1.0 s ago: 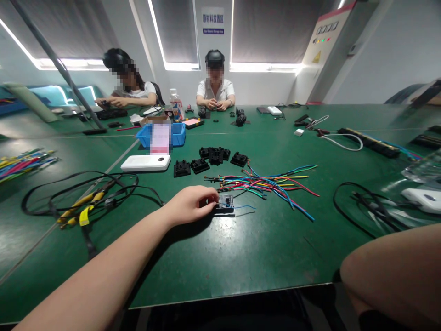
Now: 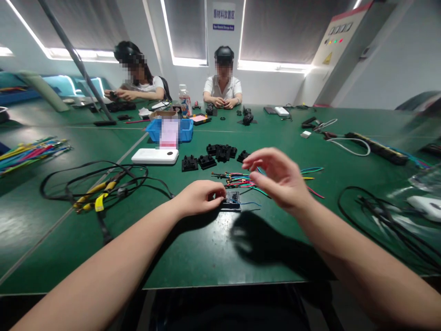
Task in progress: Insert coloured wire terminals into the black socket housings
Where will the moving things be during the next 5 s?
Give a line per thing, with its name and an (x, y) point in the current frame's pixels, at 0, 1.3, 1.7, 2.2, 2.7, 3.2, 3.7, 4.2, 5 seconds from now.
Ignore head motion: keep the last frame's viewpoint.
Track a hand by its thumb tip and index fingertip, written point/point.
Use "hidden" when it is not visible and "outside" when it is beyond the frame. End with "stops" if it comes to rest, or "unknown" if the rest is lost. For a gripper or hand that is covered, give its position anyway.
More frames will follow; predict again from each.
right hand: (245, 181)/(239, 174) (232, 203)/(230, 204) (232, 204)/(230, 204) (233, 204)/(230, 204) (232, 203)/(230, 204) (231, 204)/(230, 205) (232, 204)/(230, 205) (239, 195)/(236, 196) (236, 204)/(232, 204)

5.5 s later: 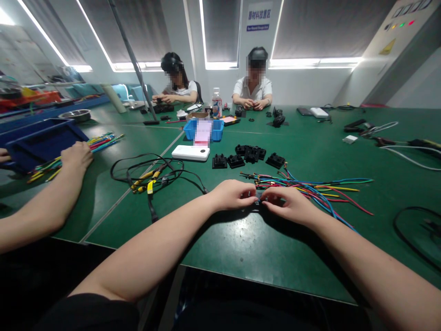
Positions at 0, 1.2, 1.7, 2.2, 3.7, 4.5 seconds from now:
left hand: (257, 201)/(253, 200) (255, 205)/(253, 200) (256, 197)/(254, 195) (254, 199)/(256, 199) (252, 194)/(251, 191) (243, 190)/(244, 188)
right hand: (266, 205)/(262, 204) (268, 203)/(259, 199) (266, 197)/(259, 195) (266, 199)/(259, 197) (265, 201)/(259, 197) (279, 186)/(275, 186)

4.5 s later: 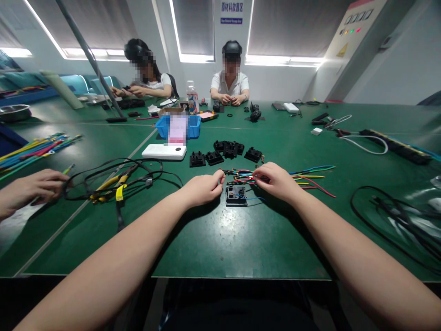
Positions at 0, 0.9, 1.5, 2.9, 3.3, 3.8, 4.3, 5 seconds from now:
black cable with yellow tag: (123, 180) (123, 180) (123, 180) (123, 180) (132, 189) (134, 160) (176, 158) (221, 155)
left hand: (222, 187)/(223, 185) (222, 188)/(223, 185) (222, 188)/(224, 184) (186, 173)/(183, 164) (162, 180)/(158, 173) (134, 143)/(135, 145) unknown
right hand: (256, 180)/(253, 180) (254, 184)/(248, 184) (253, 184)/(248, 184) (253, 183)/(247, 185) (252, 184)/(247, 186) (251, 184)/(246, 187) (264, 159)/(269, 135) (211, 171)/(212, 141)

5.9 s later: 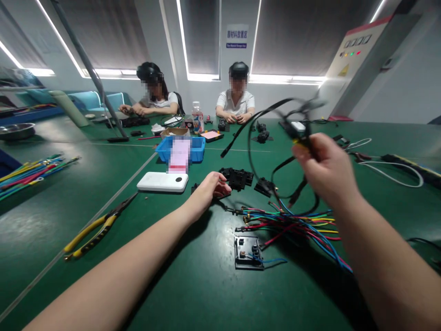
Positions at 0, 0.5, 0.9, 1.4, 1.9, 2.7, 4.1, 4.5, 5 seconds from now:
black cable with yellow tag: (286, 152) (307, 172) (315, 180) (312, 179) (320, 170) (323, 173) stops
left hand: (220, 172)/(226, 182) (227, 190)/(231, 194) (231, 199)/(234, 200) (231, 202)/(232, 204) (232, 204)/(232, 206) (242, 226)/(241, 225) (259, 257)/(259, 246) (263, 258)/(264, 246) (251, 235)/(254, 232)

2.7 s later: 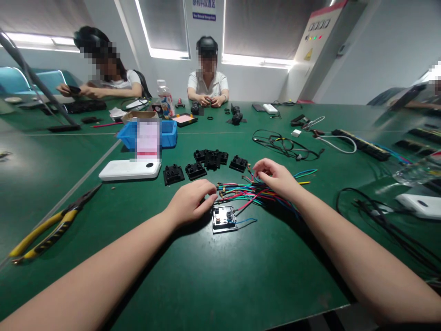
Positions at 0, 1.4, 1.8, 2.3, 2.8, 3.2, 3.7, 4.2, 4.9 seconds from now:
red wire with terminal: hidden hidden hidden (241, 190) (234, 187) (232, 188) (229, 182) (233, 186) (237, 202)
left hand: (215, 198)/(215, 198) (231, 220)/(231, 213) (235, 221)/(236, 212) (223, 203)/(226, 202) (215, 207)/(217, 205) (207, 190)/(208, 192) (198, 184)/(199, 180) (207, 192)/(211, 188) (225, 210)/(229, 206)
right hand: (259, 176)/(254, 172) (249, 193)/(246, 191) (249, 193)/(242, 192) (248, 192)/(239, 193) (241, 200)/(236, 201) (244, 194)/(241, 197) (246, 188)/(240, 188) (245, 190)/(244, 192) (237, 207)/(228, 207)

